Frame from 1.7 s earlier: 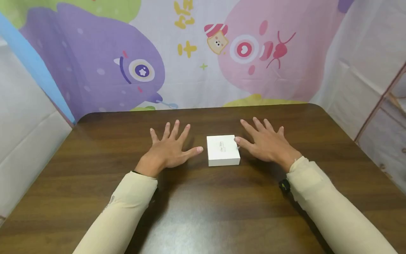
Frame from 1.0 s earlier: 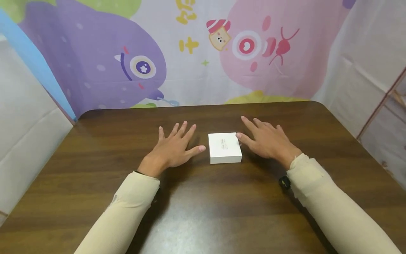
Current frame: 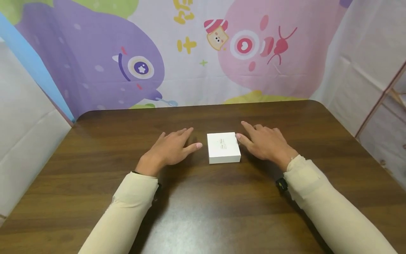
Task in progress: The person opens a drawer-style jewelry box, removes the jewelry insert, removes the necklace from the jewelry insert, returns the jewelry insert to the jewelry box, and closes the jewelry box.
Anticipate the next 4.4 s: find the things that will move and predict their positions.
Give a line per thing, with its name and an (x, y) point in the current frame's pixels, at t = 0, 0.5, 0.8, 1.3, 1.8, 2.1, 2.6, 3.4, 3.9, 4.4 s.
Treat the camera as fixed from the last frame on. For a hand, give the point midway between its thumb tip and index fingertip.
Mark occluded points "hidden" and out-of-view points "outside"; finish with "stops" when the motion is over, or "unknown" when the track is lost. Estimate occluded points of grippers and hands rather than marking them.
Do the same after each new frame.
left hand: (195, 135) (197, 136) (196, 139) (200, 143) (201, 149) (201, 152) (202, 154) (208, 157) (210, 152) (212, 152)
right hand: (236, 128) (235, 129) (233, 130) (233, 133) (233, 136) (232, 136) (233, 139) stops

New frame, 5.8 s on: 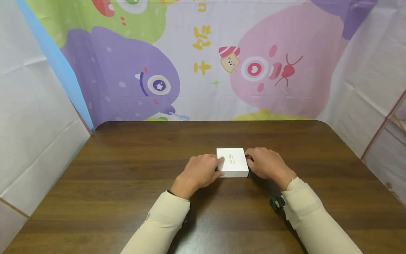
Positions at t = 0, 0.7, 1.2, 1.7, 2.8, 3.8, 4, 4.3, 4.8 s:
right hand: (242, 157) (241, 161) (243, 162) (244, 161) (245, 161) (249, 160) stops

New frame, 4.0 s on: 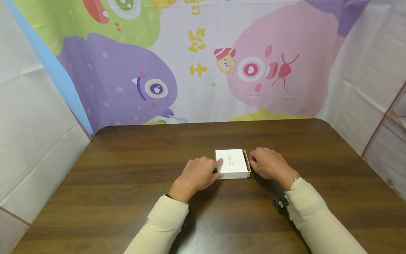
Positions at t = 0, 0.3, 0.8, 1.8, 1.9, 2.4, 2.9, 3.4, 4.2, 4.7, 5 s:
right hand: (248, 161) (248, 161) (249, 161) (251, 161) (251, 161) (253, 161) (254, 161) (255, 161) (257, 161) stops

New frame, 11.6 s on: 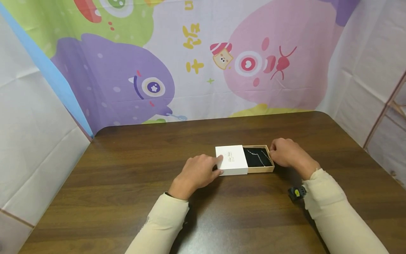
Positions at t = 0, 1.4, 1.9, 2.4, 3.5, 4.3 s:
right hand: (267, 151) (258, 152) (257, 154) (258, 155) (259, 157) (262, 152)

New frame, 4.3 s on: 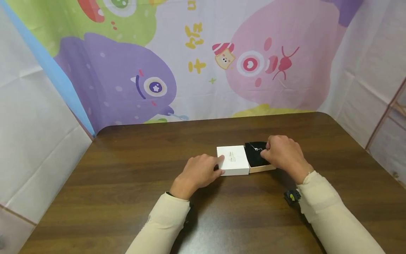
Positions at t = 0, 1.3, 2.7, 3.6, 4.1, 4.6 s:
black jewelry insert with necklace: (257, 154) (259, 151) (258, 146) (258, 145) (258, 141) (255, 137)
right hand: (264, 152) (262, 144) (260, 138) (261, 135) (263, 132) (262, 131)

